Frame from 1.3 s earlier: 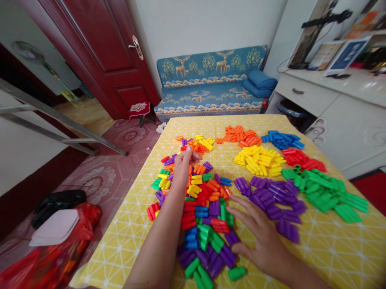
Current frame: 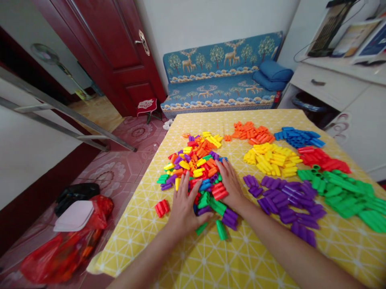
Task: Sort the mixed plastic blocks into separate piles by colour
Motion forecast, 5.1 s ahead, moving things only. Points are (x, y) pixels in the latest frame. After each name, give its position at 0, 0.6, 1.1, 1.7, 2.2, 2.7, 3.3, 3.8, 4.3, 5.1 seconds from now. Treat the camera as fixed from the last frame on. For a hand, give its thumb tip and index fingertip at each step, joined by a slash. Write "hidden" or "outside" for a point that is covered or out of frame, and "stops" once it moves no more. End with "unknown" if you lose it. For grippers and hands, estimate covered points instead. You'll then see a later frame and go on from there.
pile of mixed-colour blocks: (198, 175) (199, 165) (198, 164) (197, 169) (199, 169) (199, 168) stops
left hand: (209, 212)/(202, 181) (196, 161)/(196, 153) (189, 157)/(184, 147) (236, 218)/(236, 191) (226, 198)/(232, 191) (221, 172)/(221, 161) (219, 173)/(220, 161) (215, 170)/(216, 162) (218, 152)/(219, 144) (244, 144)/(245, 143)
right hand: (213, 186)/(217, 162) (209, 163)/(217, 147) (213, 161)/(214, 146) (220, 156)/(224, 146) (237, 171)/(230, 160) (224, 171)/(231, 158) (224, 173)/(225, 164) (223, 175)/(220, 166) (220, 161)/(217, 163) (221, 159)/(218, 157)

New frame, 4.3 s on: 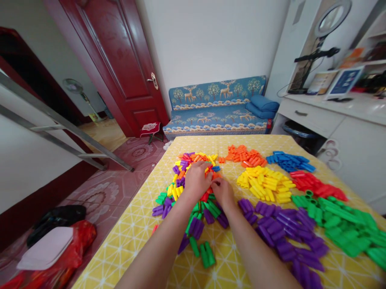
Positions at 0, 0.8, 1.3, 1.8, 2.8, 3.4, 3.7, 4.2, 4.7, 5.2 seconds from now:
red plastic block: hidden (232, 165) (307, 175) (294, 171) stops
orange plastic block: hidden hidden hidden hidden (210, 174) (225, 152) (232, 148) hidden hidden hidden
orange plastic block: hidden hidden hidden hidden (221, 175) (225, 175) (224, 173) (222, 172) (216, 167) (230, 165)
left hand: (210, 173)/(211, 165) (234, 166)/(236, 165) (307, 179)/(309, 176) (261, 163)/(266, 161) (211, 176)/(213, 173) (227, 152)/(225, 155) (233, 153)/(232, 151) (220, 173)/(222, 169) (214, 170)/(215, 169) (227, 163)/(230, 161)

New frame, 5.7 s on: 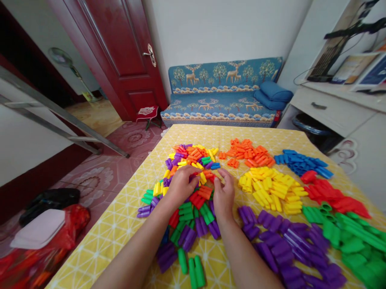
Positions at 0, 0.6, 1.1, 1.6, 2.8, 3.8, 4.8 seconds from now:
blue plastic block: hidden hidden (192, 191) (197, 181) (301, 154) hidden hidden
green plastic block: (206, 161) (206, 161) (206, 161) (206, 161) (206, 161) (203, 164) (373, 229)
left hand: (198, 176)/(203, 171) (197, 175)/(197, 169) (188, 168)/(193, 165) (189, 168)/(195, 168) (191, 170)/(197, 172) stops
right hand: (217, 178)/(218, 170) (205, 184)/(204, 174) (192, 194)/(191, 182) (198, 185)/(196, 178) (301, 149)/(299, 154) (204, 166)/(202, 165) (353, 222)/(348, 209)

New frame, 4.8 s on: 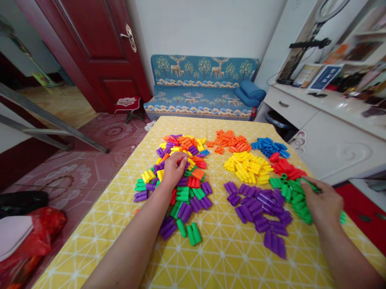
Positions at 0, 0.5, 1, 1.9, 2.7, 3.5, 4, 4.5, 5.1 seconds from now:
green plastic block: hidden hidden hidden (198, 163) (188, 168) stops
purple plastic block: (206, 188) (206, 188) (206, 188) (205, 177) (207, 192) (210, 200) (209, 202) (227, 195) hidden
purple plastic block: hidden hidden hidden hidden hidden (234, 189) (217, 183) (217, 183) (220, 192)
left hand: (186, 157)/(190, 158) (186, 158)/(190, 158) (186, 158)/(190, 158) (195, 167)/(195, 158) (189, 160)/(190, 157) (189, 160)/(191, 158) stops
right hand: (300, 183)/(298, 176) (229, 202)/(225, 186) (202, 209)/(200, 180) (202, 175)/(203, 171) (201, 190)/(202, 192) (241, 191)/(242, 192) (208, 205)/(204, 201) (225, 198)/(224, 194) (213, 195)/(215, 196)

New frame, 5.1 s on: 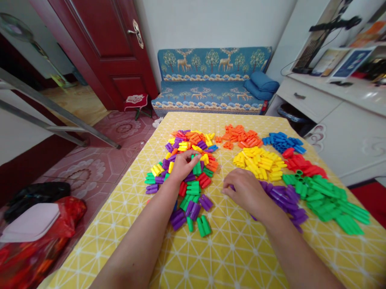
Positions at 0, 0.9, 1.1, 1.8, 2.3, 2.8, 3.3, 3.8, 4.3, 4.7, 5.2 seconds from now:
green plastic block: (196, 165) (197, 167) (197, 167) (203, 166) (217, 175) (238, 181) (239, 180) (304, 166) (290, 177) hidden hidden
purple plastic block: (230, 187) (236, 172) hidden hidden hidden hidden hidden hidden hidden hidden hidden
purple plastic block: (206, 202) (240, 199) (235, 206) (235, 206) (235, 206) (235, 206) (235, 206) (235, 206) (235, 206) hidden hidden
green plastic block: hidden hidden hidden hidden hidden (200, 164) (202, 164) (202, 163) (201, 164) (199, 163) (212, 168)
right hand: (223, 190)/(225, 191) (233, 174)/(233, 172) (239, 175)/(236, 171) (202, 189)/(199, 173) (217, 178)/(219, 175) (239, 176)/(237, 174) (239, 183)/(233, 176) (297, 167)/(303, 161) (274, 169)/(271, 166) (199, 180)/(194, 161) (215, 169)/(208, 166)

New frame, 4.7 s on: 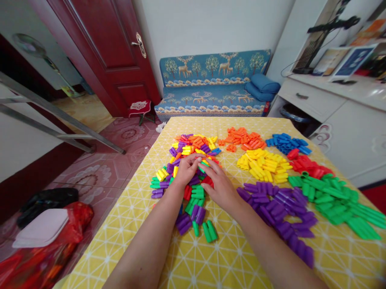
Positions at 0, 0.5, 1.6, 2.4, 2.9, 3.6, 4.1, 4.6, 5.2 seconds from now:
green plastic block: (203, 166) (216, 171) hidden hidden hidden hidden hidden hidden hidden
orange plastic block: hidden hidden hidden (206, 175) (204, 176) (205, 183) (202, 182) (236, 140) hidden
left hand: (203, 158)/(206, 158) (206, 160)/(208, 160) (206, 160)/(207, 160) (203, 172)/(209, 162) (202, 181)/(207, 172) (201, 178)/(202, 183) (197, 174)/(201, 181) (199, 177)/(204, 176) (199, 179)/(203, 174)
right hand: (204, 183)/(198, 164) (219, 172)/(212, 169) (223, 194)/(219, 185) (206, 181)/(207, 168) (208, 174)/(204, 177) (202, 187)/(202, 170) (206, 187)/(203, 176) (232, 145)/(231, 140) (215, 162)/(210, 152)

